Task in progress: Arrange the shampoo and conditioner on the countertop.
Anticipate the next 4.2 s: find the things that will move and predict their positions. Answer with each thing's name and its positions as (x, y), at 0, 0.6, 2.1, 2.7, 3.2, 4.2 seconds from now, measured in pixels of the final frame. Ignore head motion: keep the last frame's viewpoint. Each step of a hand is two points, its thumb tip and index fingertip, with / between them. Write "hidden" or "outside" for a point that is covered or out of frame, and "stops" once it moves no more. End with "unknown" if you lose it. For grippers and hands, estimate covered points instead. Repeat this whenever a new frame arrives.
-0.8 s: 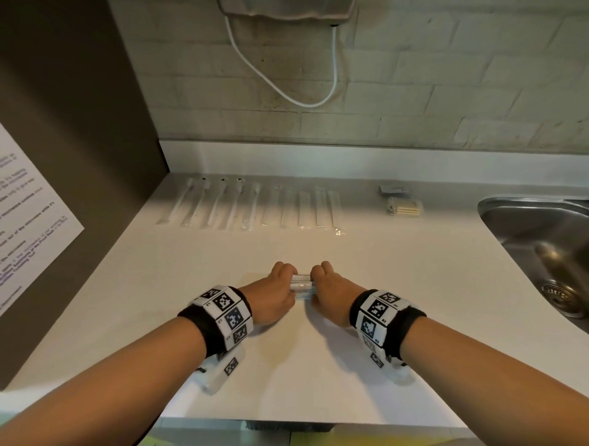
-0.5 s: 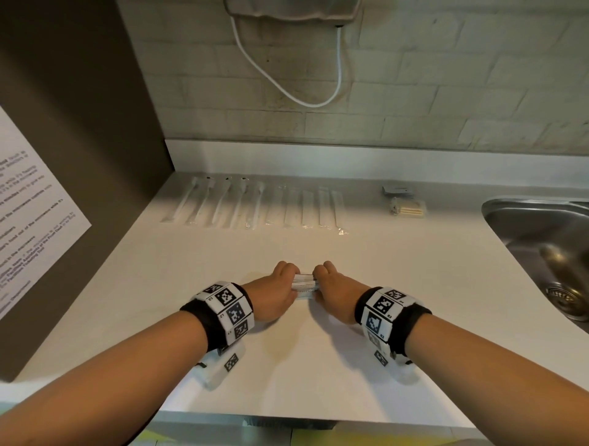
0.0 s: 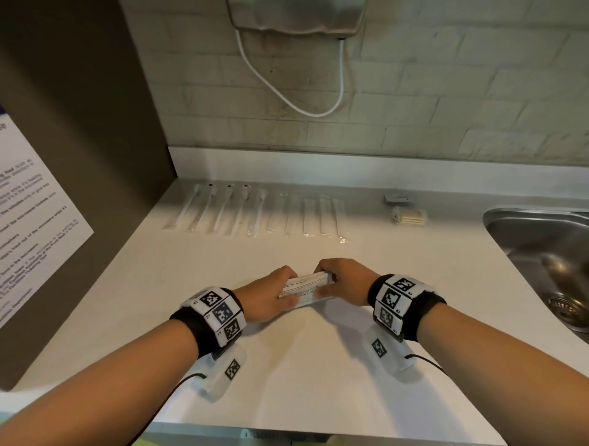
stack of white shampoo and conditioner sachets: (306, 288) (296, 269) (320, 254) (409, 240) (412, 239) (415, 239)
left hand: (297, 298)/(296, 284) (295, 288)/(293, 257) (310, 271)/(315, 247) (401, 256)/(405, 240) (404, 252)/(404, 236) (405, 251)/(404, 236)
right hand: (315, 291)/(316, 280) (300, 275)/(297, 263) (334, 269)/(326, 247) (423, 258)/(416, 237) (423, 255)/(416, 235) (426, 254)/(422, 240)

